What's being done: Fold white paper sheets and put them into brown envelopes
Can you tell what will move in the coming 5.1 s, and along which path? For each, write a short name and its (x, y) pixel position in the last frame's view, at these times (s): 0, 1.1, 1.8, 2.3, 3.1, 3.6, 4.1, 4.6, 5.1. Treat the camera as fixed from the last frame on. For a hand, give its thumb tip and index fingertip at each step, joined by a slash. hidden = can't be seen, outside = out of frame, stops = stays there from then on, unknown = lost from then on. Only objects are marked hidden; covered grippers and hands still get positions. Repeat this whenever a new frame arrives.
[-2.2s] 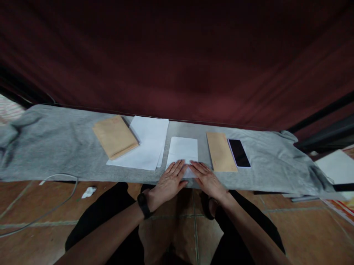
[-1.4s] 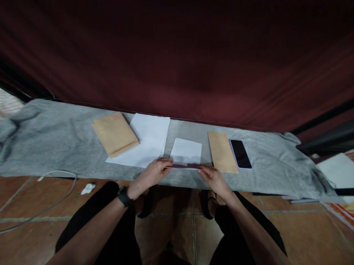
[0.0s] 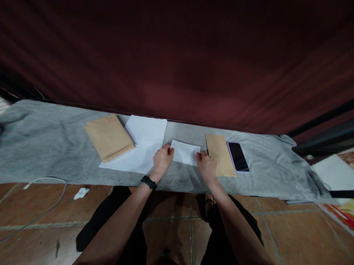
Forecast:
left hand: (172, 150)/(172, 151) (173, 151)/(174, 145) (192, 168)/(188, 153) (185, 166)/(184, 152) (180, 163)/(180, 150) (184, 163)/(184, 150) (190, 158)/(190, 147) (183, 156)/(182, 143) (181, 158)/(184, 145)
right hand: (199, 155)/(200, 155) (185, 160)/(186, 150) (190, 163)/(190, 152) (196, 163)/(196, 152) (189, 163)/(193, 152) (193, 163)/(196, 152) (194, 162)/(195, 152) (192, 161)/(195, 149) (184, 161)/(186, 150)

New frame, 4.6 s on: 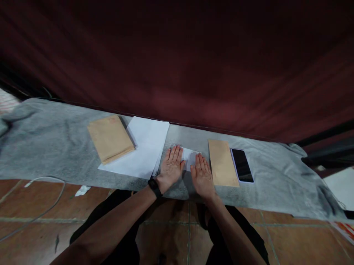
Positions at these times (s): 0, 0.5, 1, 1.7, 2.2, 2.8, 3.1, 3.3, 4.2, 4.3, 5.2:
left hand: (183, 162)/(183, 148) (182, 163)/(185, 150) (182, 164)/(181, 151) (188, 165)/(188, 154) (184, 163)/(184, 151) (182, 160)/(180, 149) (184, 163)/(184, 151) (187, 169)/(191, 158) (185, 169)/(187, 157) (185, 167)/(185, 154) (187, 166)/(190, 154)
right hand: (192, 168)/(196, 155) (184, 167)/(186, 156) (190, 168)/(194, 155) (191, 167)/(195, 156) (191, 166)/(194, 155) (192, 165)/(196, 154) (193, 165)/(197, 154) (193, 165)/(195, 154) (190, 171)/(193, 159) (190, 171)/(195, 158) (187, 167)/(191, 155)

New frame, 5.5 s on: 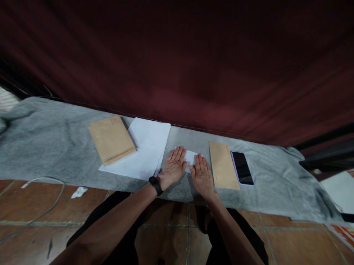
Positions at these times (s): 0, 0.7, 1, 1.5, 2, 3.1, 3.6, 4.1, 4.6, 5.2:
left hand: (186, 163)/(185, 151) (184, 164)/(186, 153) (185, 163)/(185, 152) (181, 160)/(179, 148) (187, 171)/(191, 159) (183, 166)/(181, 153) (181, 163)/(179, 151) (178, 161)/(179, 148) (177, 162)/(186, 154) (185, 170)/(189, 159)
right hand: (192, 168)/(196, 157) (187, 170)/(188, 158) (190, 168)/(193, 157) (193, 167)/(197, 156) (191, 168)/(193, 156) (192, 172)/(197, 159) (196, 165)/(199, 155) (197, 159)/(196, 153) (198, 167)/(193, 165) (189, 173)/(189, 161)

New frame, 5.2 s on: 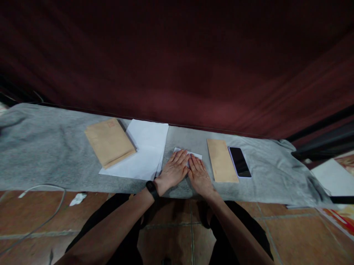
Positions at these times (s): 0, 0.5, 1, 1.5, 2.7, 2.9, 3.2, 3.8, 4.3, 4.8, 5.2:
right hand: (190, 170)/(189, 159) (191, 170)/(196, 158) (192, 169)/(197, 158) (192, 167)/(194, 157) (193, 168)/(194, 158) (194, 167)/(195, 157) (197, 161)/(196, 153) (197, 157)/(192, 152) (188, 166)/(190, 156) (192, 169)/(195, 157) (193, 168)/(196, 157)

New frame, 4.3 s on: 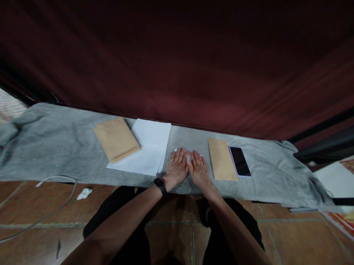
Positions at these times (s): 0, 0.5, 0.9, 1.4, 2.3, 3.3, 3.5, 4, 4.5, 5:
left hand: (186, 165)/(187, 153) (186, 166)/(184, 153) (186, 166)/(184, 153) (184, 164)/(183, 153) (183, 161)/(180, 151) (186, 159)/(185, 151) (186, 158)/(183, 151) (181, 163)/(183, 148) (181, 161)/(193, 153) (185, 160)/(190, 153)
right hand: (189, 163)/(190, 154) (192, 167)/(196, 156) (193, 166)/(197, 155) (192, 163)/(193, 153) (200, 158)/(196, 156) (195, 161)/(195, 161) (196, 160)/(194, 162) (200, 160)/(200, 151) (198, 160)/(200, 149) (202, 159)/(202, 151)

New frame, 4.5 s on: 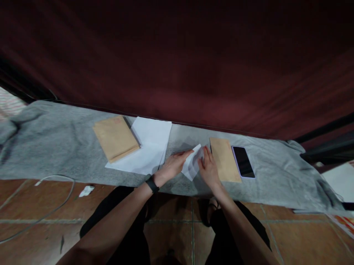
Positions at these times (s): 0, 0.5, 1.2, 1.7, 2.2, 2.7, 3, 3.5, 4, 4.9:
left hand: (182, 161)/(194, 153) (186, 161)/(192, 153) (192, 176)/(195, 169) (186, 172)/(191, 165) (187, 168)/(186, 155) (184, 167)/(183, 155) (183, 172)/(186, 162) (183, 158)/(183, 159) (179, 153)/(180, 152) (193, 170)/(188, 155)
right hand: (199, 161)/(202, 148) (204, 160)/(204, 150) (193, 166)/(192, 156) (194, 166)/(194, 156) (194, 167)/(196, 155) (196, 166)/(199, 155) (191, 172)/(193, 158) (205, 160)/(202, 158) (203, 156)/(204, 148) (191, 167)/(191, 155)

